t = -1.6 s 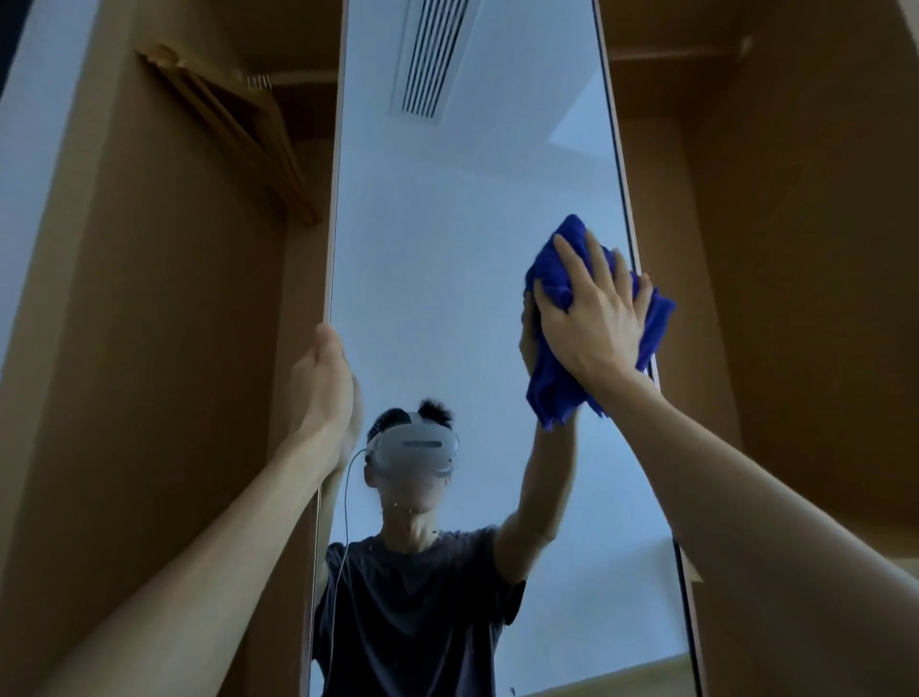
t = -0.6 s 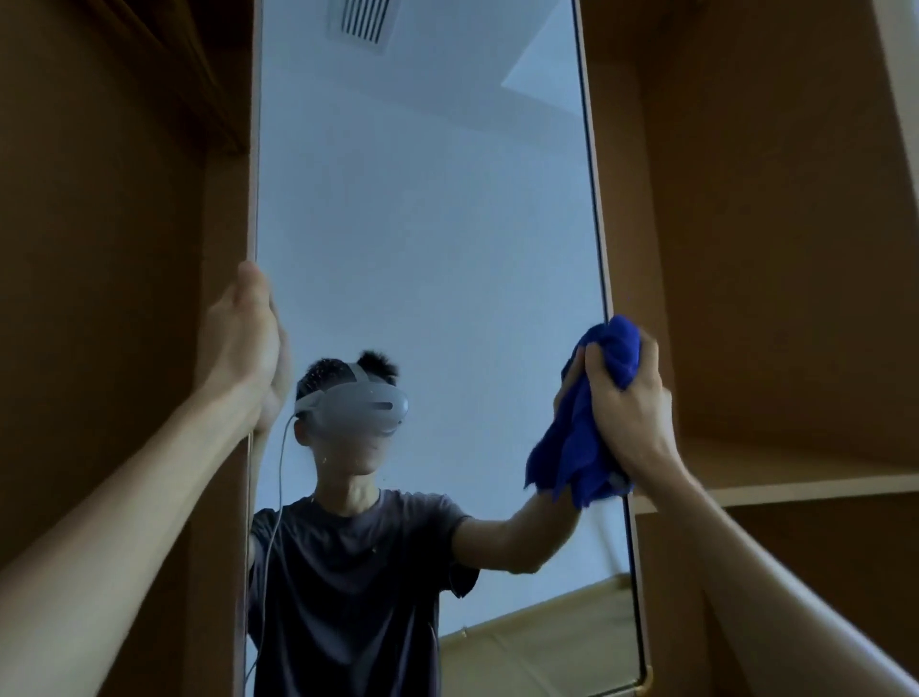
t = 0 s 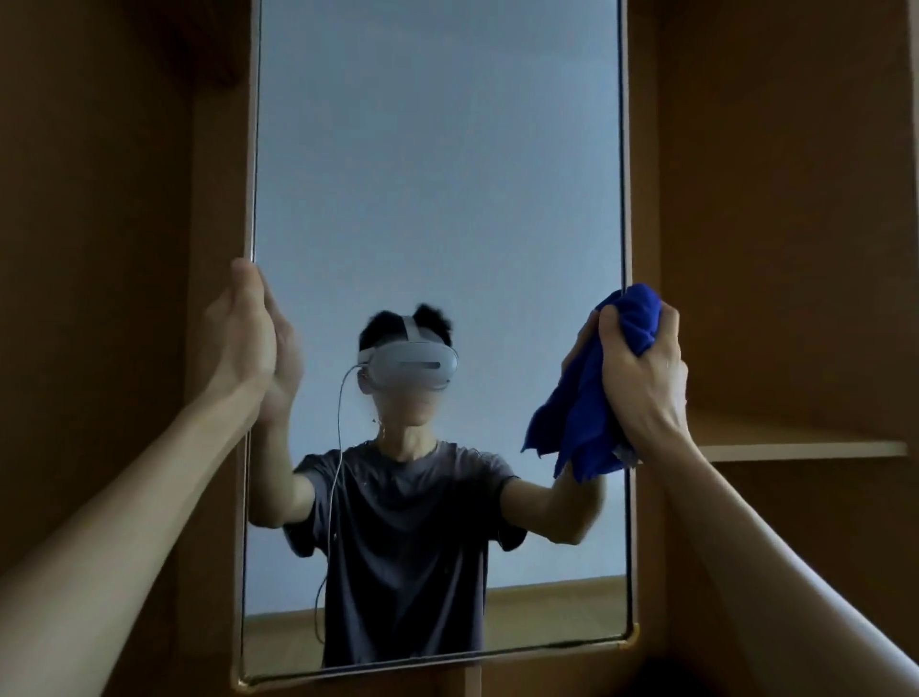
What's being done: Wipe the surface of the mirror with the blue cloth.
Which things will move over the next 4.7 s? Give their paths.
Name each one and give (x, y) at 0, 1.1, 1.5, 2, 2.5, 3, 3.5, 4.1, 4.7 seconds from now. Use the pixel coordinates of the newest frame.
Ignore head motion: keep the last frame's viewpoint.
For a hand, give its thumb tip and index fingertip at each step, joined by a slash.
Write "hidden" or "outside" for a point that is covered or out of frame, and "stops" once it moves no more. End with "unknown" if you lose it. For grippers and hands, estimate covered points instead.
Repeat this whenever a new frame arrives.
blue cloth: (596, 381) (606, 557) (596, 413) (575, 393) (553, 490) (429, 541) (385, 413) (327, 390) (377, 510)
left hand: (249, 269)/(290, 300) (232, 338)/(275, 350) (234, 341)/(264, 379) (231, 336)/(284, 401) (225, 338)/(267, 377) (234, 341)/(316, 388) (218, 349)/(316, 375) (154, 377)/(285, 398) (207, 392)/(293, 409)
right hand: (611, 308)/(630, 305) (616, 482)/(629, 468) (548, 370)/(605, 322) (540, 356)/(578, 300) (523, 467)/(541, 404) (380, 553)/(359, 473) (315, 398)/(333, 315) (253, 372)/(269, 285) (327, 472)/(364, 401)

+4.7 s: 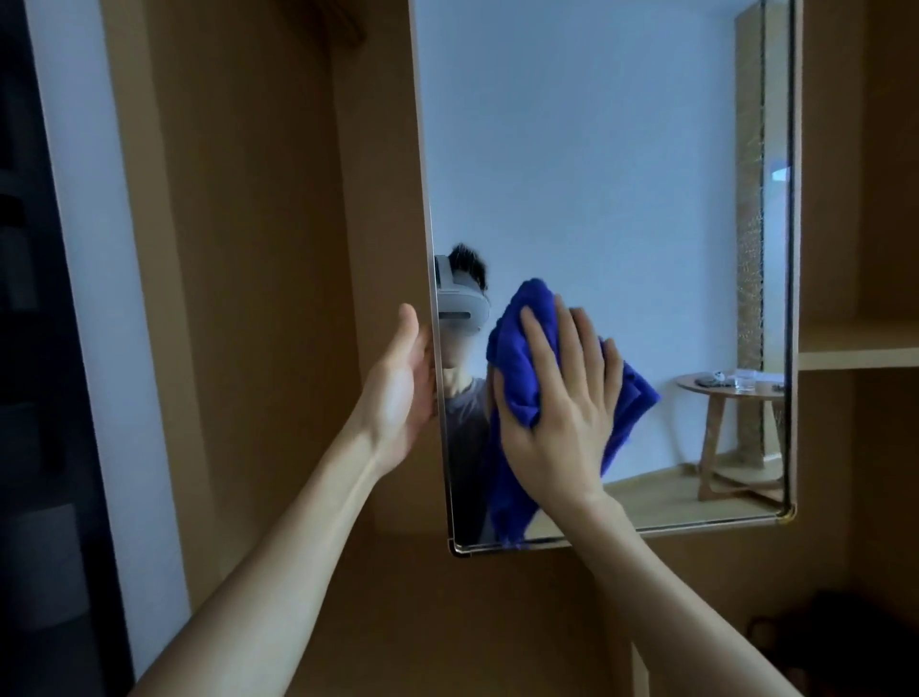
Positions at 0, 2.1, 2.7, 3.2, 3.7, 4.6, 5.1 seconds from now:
blue cloth: (553, 402) (762, 543) (805, 507) (802, 250) outside outside outside
right hand: (508, 372)/(533, 311) (737, 485)/(756, 475) (807, 420)/(837, 418) (812, 162)/(841, 161) outside outside outside

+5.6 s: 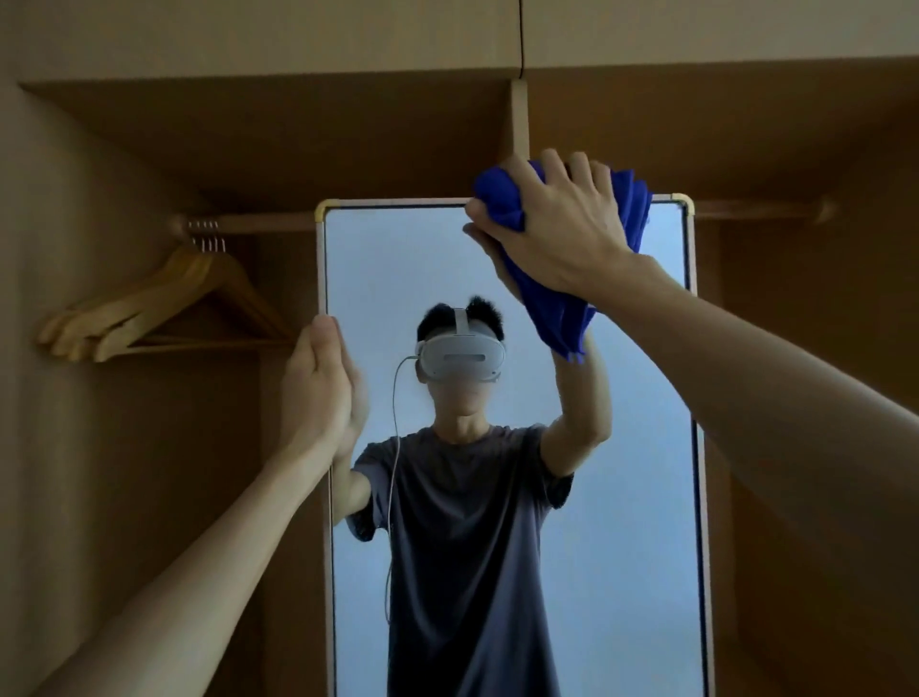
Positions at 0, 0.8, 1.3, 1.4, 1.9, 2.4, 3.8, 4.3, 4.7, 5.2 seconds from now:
blue cloth: (560, 247) (393, 232) (447, 156) (476, 218) (348, 232) (413, 241) (354, 346) (350, 402) (354, 579) (350, 471)
left hand: (312, 317)/(337, 314) (348, 113)/(407, 150) (518, 96)/(468, 92) (556, 187)/(503, 166) (424, 201)/(366, 203) (499, 220)/(439, 199) (348, 273)/(331, 287) (354, 343)/(346, 351) (359, 523)/(348, 522) (353, 412)/(341, 415)
right hand: (470, 210)/(507, 185) outside/(387, 72) (603, 147)/(615, 212) (608, 159)/(611, 214) (613, 167)/(620, 219) (610, 167)/(625, 219) (519, 229)/(533, 206) (469, 374)/(464, 347) (499, 536)/(496, 527) (703, 472)/(686, 465)

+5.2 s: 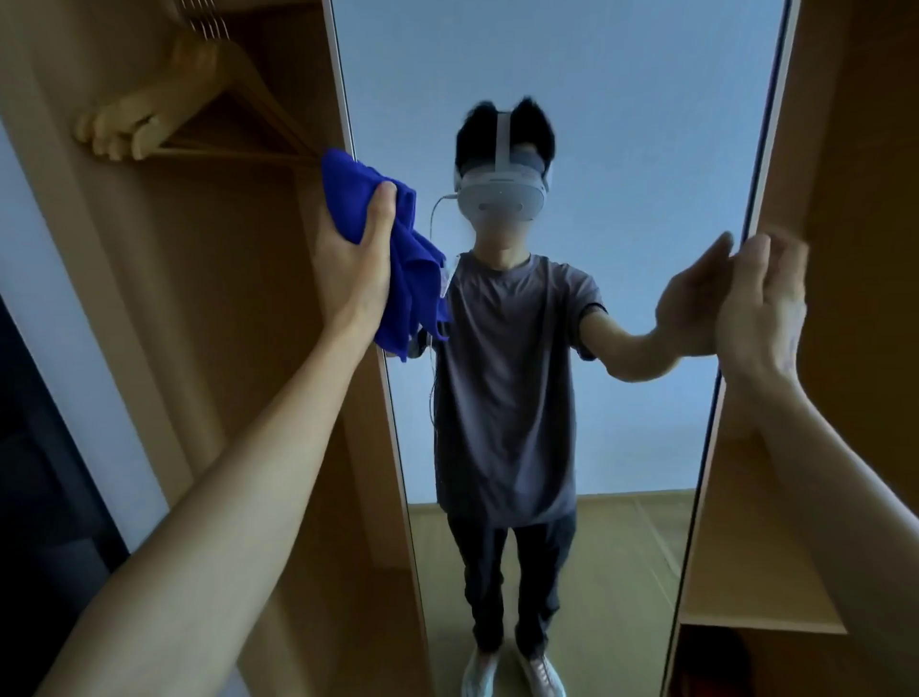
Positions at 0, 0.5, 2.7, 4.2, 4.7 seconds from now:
blue cloth: (388, 251) (409, 406) (435, 631) outside outside
left hand: (383, 186)/(373, 198) (405, 364)/(406, 376) (438, 612)/(435, 613) outside outside
right hand: (754, 239)/(737, 240) (759, 281)/(717, 324) (682, 582)/(651, 587) (599, 680)/(601, 672) outside

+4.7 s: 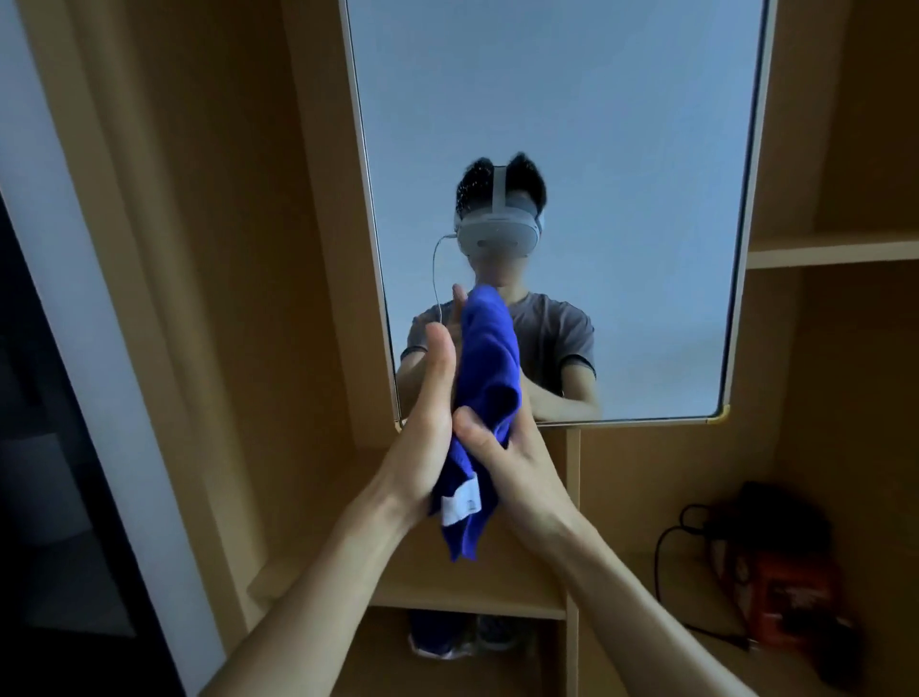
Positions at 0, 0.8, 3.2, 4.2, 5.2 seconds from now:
blue cloth: (478, 410) (426, 491) (600, 448) (541, 383) (524, 428)
left hand: (437, 328)/(509, 338) (378, 285)/(409, 307) (550, 385)/(550, 345) (493, 300)/(515, 336) (487, 318)/(498, 278)
right hand: (445, 410)/(472, 347) (427, 444)/(409, 442) (652, 378)/(553, 397) (506, 469)/(534, 385) (618, 387)/(613, 368)

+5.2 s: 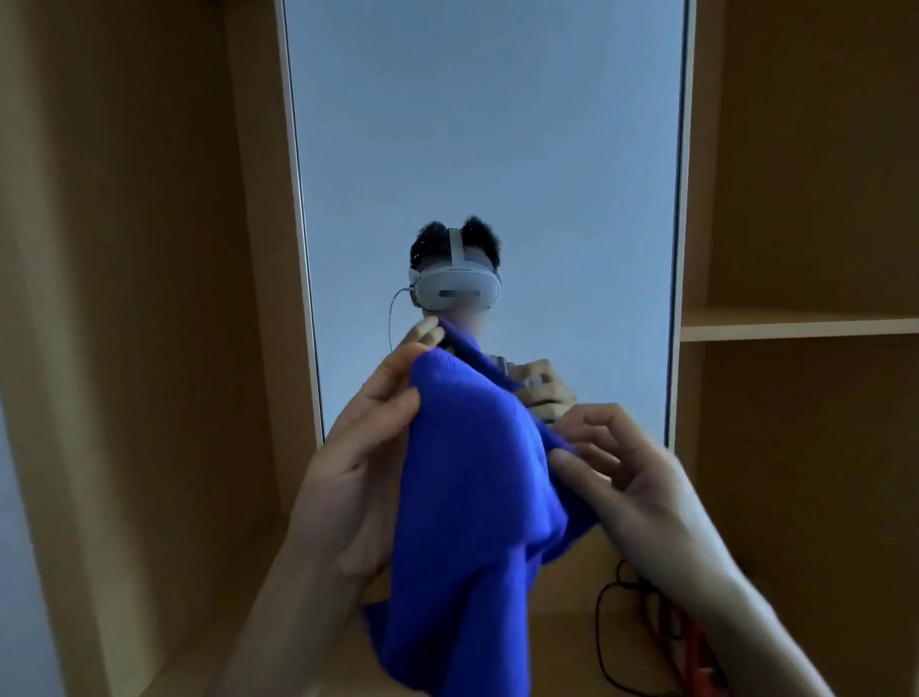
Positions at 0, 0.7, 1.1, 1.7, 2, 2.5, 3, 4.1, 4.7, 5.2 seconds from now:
blue cloth: (471, 510) (627, 481) (655, 437) (390, 463) (607, 397) (440, 356) (574, 271) (627, 140) (386, 107) outside
left hand: (436, 403)/(446, 361) (360, 295)/(359, 292) (314, 260)/(328, 260) (302, 257)/(321, 264) (304, 261)/(348, 274) (296, 267)/(374, 288) (292, 216)/(354, 240) (280, 196)/(336, 215) (292, 190)/(341, 191) outside/(328, 27)
right hand: (559, 461)/(553, 442) (706, 448)/(636, 420) (627, 452)/(643, 394) (343, 502)/(327, 441) (554, 404)/(574, 339) (377, 393)/(377, 318) (520, 274)/(534, 203) (571, 132)/(590, 51) (322, 143)/(293, 60) outside

